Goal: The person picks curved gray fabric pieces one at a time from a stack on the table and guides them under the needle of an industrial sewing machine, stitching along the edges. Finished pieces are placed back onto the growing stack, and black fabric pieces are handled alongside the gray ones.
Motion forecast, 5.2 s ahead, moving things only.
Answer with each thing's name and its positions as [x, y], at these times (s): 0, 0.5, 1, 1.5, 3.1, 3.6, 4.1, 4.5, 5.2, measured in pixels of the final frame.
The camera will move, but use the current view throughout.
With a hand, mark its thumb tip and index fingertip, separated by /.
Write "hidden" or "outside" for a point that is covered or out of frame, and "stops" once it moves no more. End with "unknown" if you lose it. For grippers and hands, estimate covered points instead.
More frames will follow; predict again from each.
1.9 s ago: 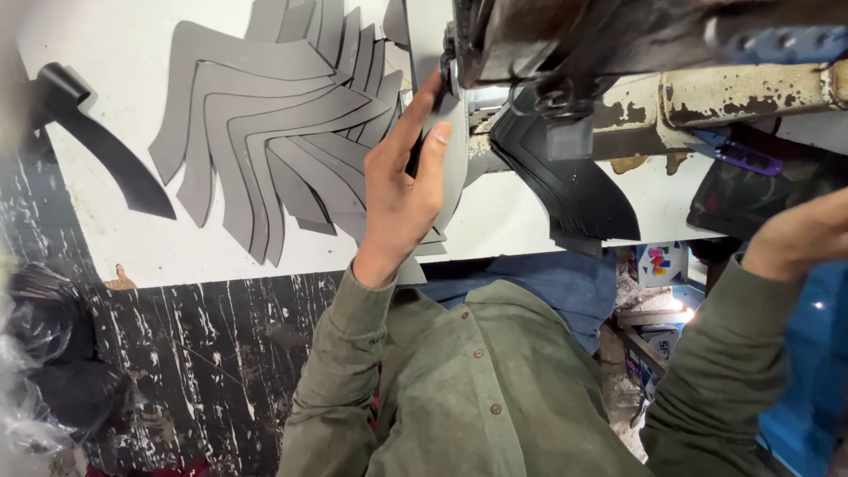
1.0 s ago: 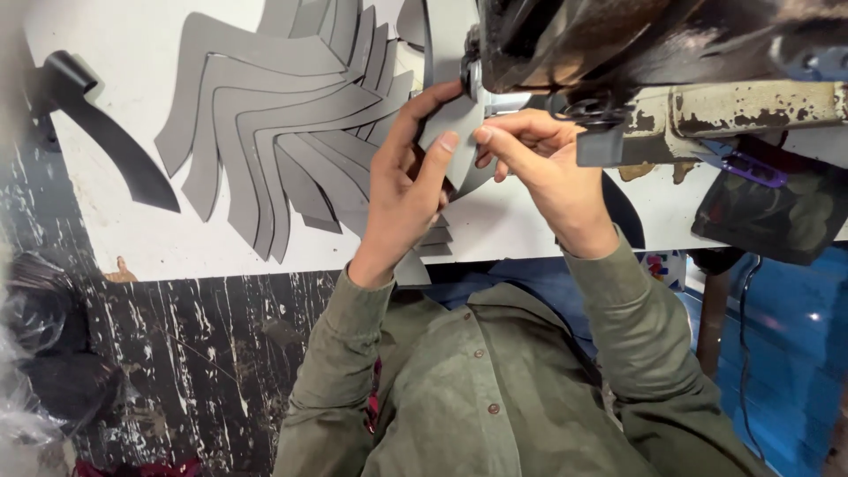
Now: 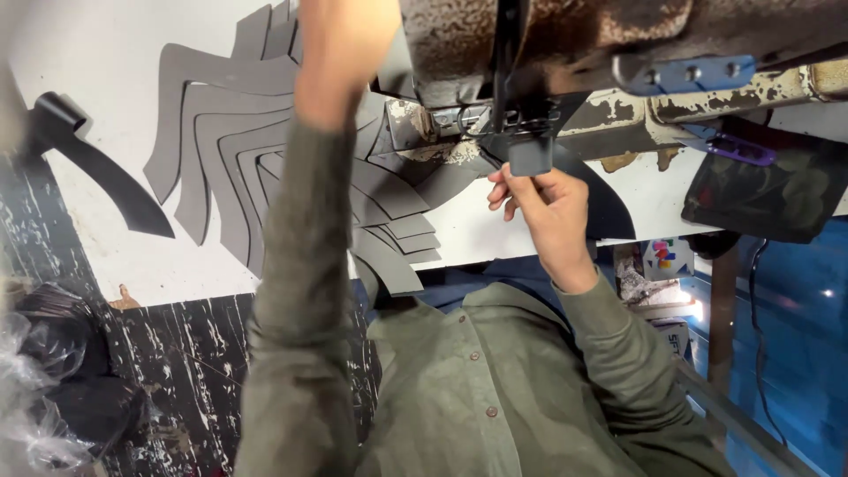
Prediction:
gray curved fabric piece with black backing: [395, 60] [297, 100] [323, 126] [386, 151] [393, 63] stops
gray curved fabric piece: [178, 64] [178, 64] [178, 64] [178, 64] [182, 95] [178, 167] [388, 220] [420, 283] [416, 242]
black curved leather piece: [501, 148] [501, 148] [501, 148] [501, 148] [533, 129] [527, 184] [411, 256] [442, 278] [435, 251]
left hand: outside [267, 55]/[234, 28] [366, 179]/[353, 137] [412, 190]/[386, 136] [194, 78]/[190, 76] [176, 160]/[168, 152] [374, 244]/[389, 227] [405, 202]/[427, 153] [422, 148]/[420, 118]
right hand: [511, 170]/[495, 181] [485, 201]/[474, 200] [414, 238]/[396, 200] [453, 206]/[452, 188] [551, 149]/[570, 143] [547, 203]/[549, 194] [419, 265]/[418, 258] [456, 296]/[449, 287] [427, 273]/[424, 267]

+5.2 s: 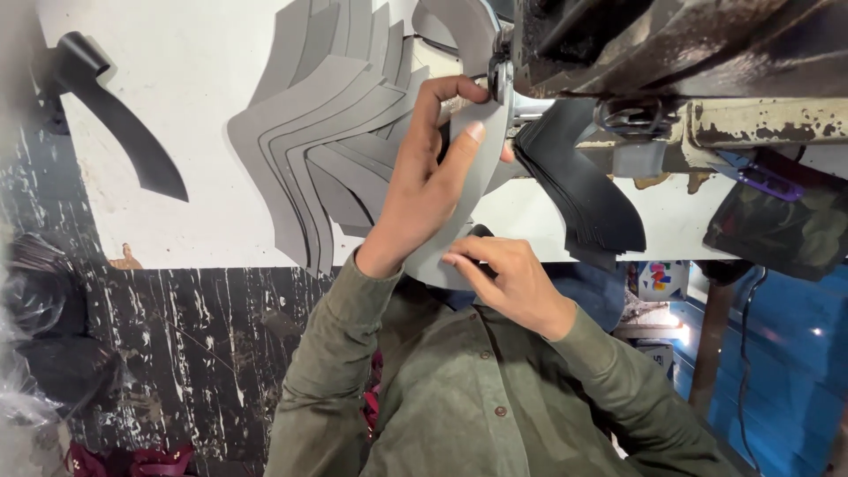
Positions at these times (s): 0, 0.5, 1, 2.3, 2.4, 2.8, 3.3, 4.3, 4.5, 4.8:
gray curved fabric piece: [453, 225] [457, 231] [478, 206] [485, 101] [484, 102] [483, 102] [475, 50] [454, 50] stops
gray curved fabric piece: [245, 129] [245, 129] [245, 129] [245, 129] [245, 129] [245, 129] [245, 129] [234, 129] [200, 154] [333, 209]
black curved leather piece: [474, 236] [486, 249] hidden hidden hidden hidden hidden hidden hidden hidden
black curved leather piece: [556, 148] [556, 148] [556, 148] hidden hidden hidden hidden [567, 144] [585, 136] [466, 183]
left hand: [478, 128]/[479, 97] [495, 148]/[483, 82] [494, 117]/[485, 70] [481, 113]/[476, 67] [481, 122]/[474, 71] [476, 135]/[472, 83] [476, 120]/[475, 83] [257, 142]/[223, 110] [220, 149]/[193, 137] [318, 217]/[316, 201]
right hand: [454, 258]/[450, 252] [469, 249]/[467, 242] [496, 219]/[490, 213] [515, 173]/[505, 166] [510, 174]/[501, 169] [508, 158]/[498, 156] [511, 134]/[504, 132] [579, 157]/[591, 155] [597, 148]/[605, 147] [480, 211]/[478, 203]

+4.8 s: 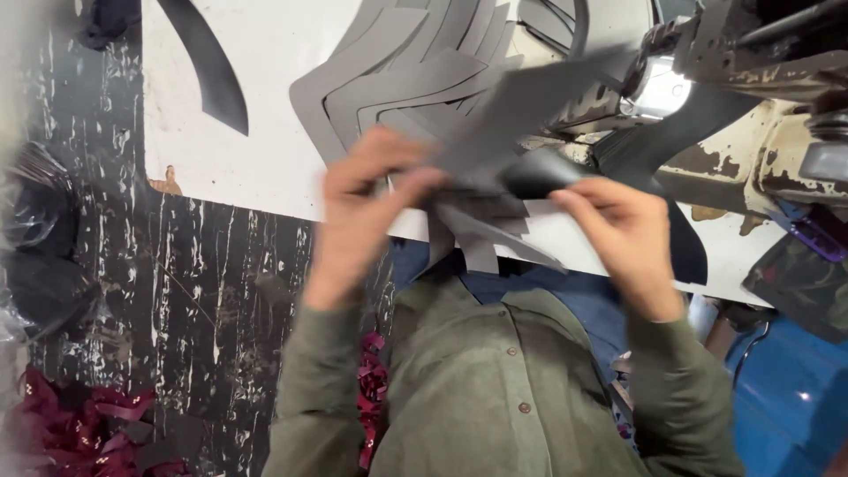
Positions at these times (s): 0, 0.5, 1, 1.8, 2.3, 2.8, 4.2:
gray curved fabric piece: [457, 159] [534, 235] [551, 255] [553, 212] [551, 210] [585, 183] [604, 83]
black curved leather piece: [543, 175] [550, 234] [558, 254] [568, 231] hidden hidden hidden
left hand: [425, 167]/[426, 152] [511, 174]/[529, 164] [527, 166]/[563, 165] [590, 135]/[606, 106] [602, 128]/[610, 74] [604, 121]/[601, 74] [596, 108]/[604, 60]
right hand: [562, 202]/[559, 194] [557, 253]/[547, 243] [561, 281]/[551, 276] [526, 249]/[522, 249] [541, 235]/[538, 228] [591, 199]/[584, 195] [602, 167]/[590, 164]

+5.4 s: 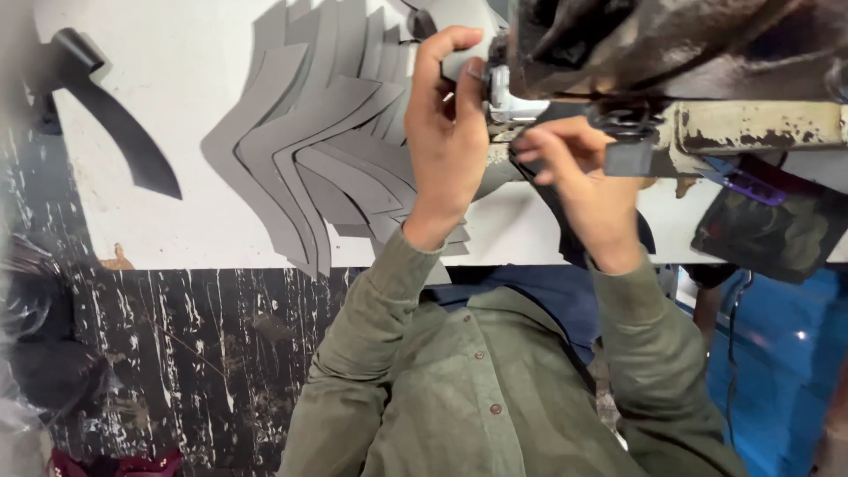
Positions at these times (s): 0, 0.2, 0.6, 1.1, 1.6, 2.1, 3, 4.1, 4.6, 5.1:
gray curved fabric piece: [217, 146] [217, 146] [224, 178] [394, 210] [452, 277] [443, 244] [443, 232] [498, 130] [478, 103] [478, 85]
black curved leather piece: hidden [554, 152] [583, 161] [468, 196] [480, 240] [460, 245] hidden hidden hidden hidden
left hand: [479, 70]/[479, 50] [442, 94]/[424, 42] [235, 181]/[206, 168] [375, 234]/[379, 213] [452, 196]/[478, 162] [485, 165]/[480, 133] [481, 144]/[470, 98] [486, 147]/[471, 112] [476, 122]/[470, 75] [465, 151]/[467, 100]
right hand: [538, 137]/[530, 135] [555, 159]/[583, 151] [594, 170]/[612, 173] [484, 212]/[477, 210] [482, 297]/[479, 295] [446, 271]/[446, 267] [460, 250]/[458, 244] [548, 135]/[556, 124] [504, 173]/[496, 168] [503, 152]/[494, 152]

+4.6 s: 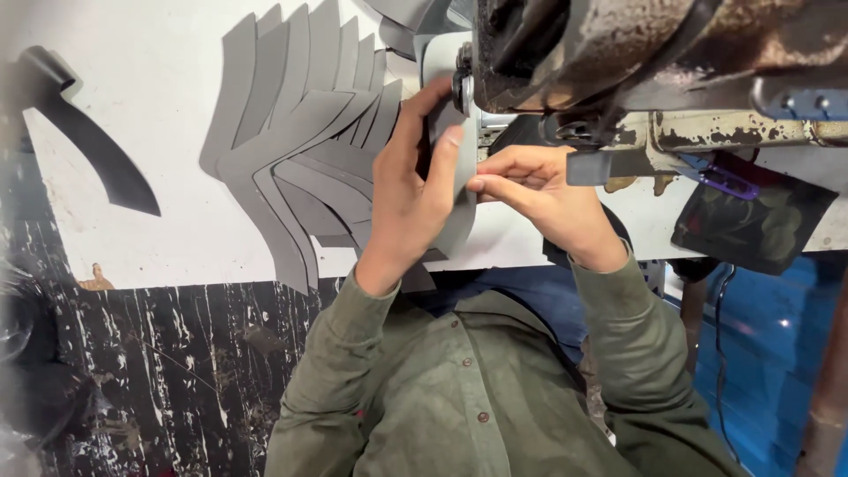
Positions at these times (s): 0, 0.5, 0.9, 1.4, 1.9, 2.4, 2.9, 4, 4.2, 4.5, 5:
gray curved fabric piece: [450, 113] [449, 96] [434, 56] [423, 30] [381, 80] [381, 80] [381, 80] [381, 80] hidden hidden hidden
gray curved fabric piece: [235, 167] [235, 167] [235, 167] [235, 167] [241, 183] [386, 217] [423, 277] [431, 242] [439, 230] [439, 195] [459, 148]
black curved leather piece: [523, 168] [523, 168] [523, 168] [523, 168] [552, 151] [410, 256] [445, 275] [441, 288] [450, 271] [463, 245] [445, 198]
left hand: [452, 130]/[444, 83] [442, 158]/[442, 109] [442, 124]/[440, 90] [448, 85]/[439, 49] [255, 192]/[222, 174] [360, 231]/[365, 227] [427, 202]/[446, 160] [459, 152]/[441, 106] [452, 144]/[437, 112] [451, 206]/[433, 163] [447, 154]/[434, 119]
right hand: [483, 178]/[476, 173] [481, 158]/[473, 158] [478, 143]/[469, 143] [542, 152]/[551, 148] [580, 168]/[587, 170] [416, 252]/[417, 243] [447, 296]/[444, 287] [450, 250]/[448, 246] [463, 231]/[460, 228] [472, 197]/[472, 189] [507, 157]/[515, 150]

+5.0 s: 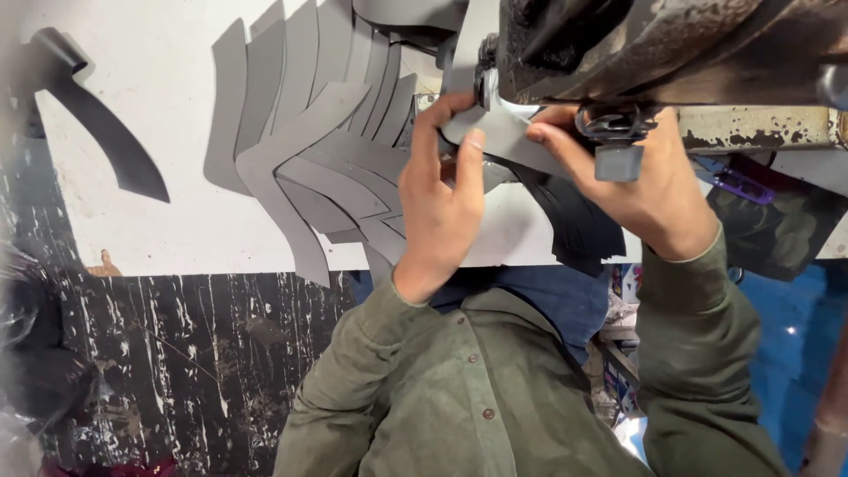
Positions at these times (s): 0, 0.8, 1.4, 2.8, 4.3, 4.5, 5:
gray curved fabric piece: [488, 127] [474, 92] [458, 48] [416, 53] [416, 53] [416, 53] hidden
gray curved fabric piece: [256, 163] [256, 163] [256, 163] [379, 209] [443, 234] [454, 220] [469, 163]
black curved leather piece: [474, 177] [442, 95] hidden hidden hidden hidden hidden
black curved leather piece: hidden hidden hidden [417, 218] [468, 257] [479, 245] [494, 206]
left hand: [474, 134]/[462, 97] [456, 161]/[460, 118] [466, 121]/[465, 87] [365, 223]/[365, 211] [481, 148]/[470, 91] [480, 133]/[466, 92] [482, 187]/[465, 147]
right hand: [537, 138]/[546, 130] [495, 161]/[486, 159] [497, 135]/[488, 136] [442, 225]/[439, 216] [463, 245]/[460, 242] [480, 228]/[473, 224] [510, 163]/[508, 156]

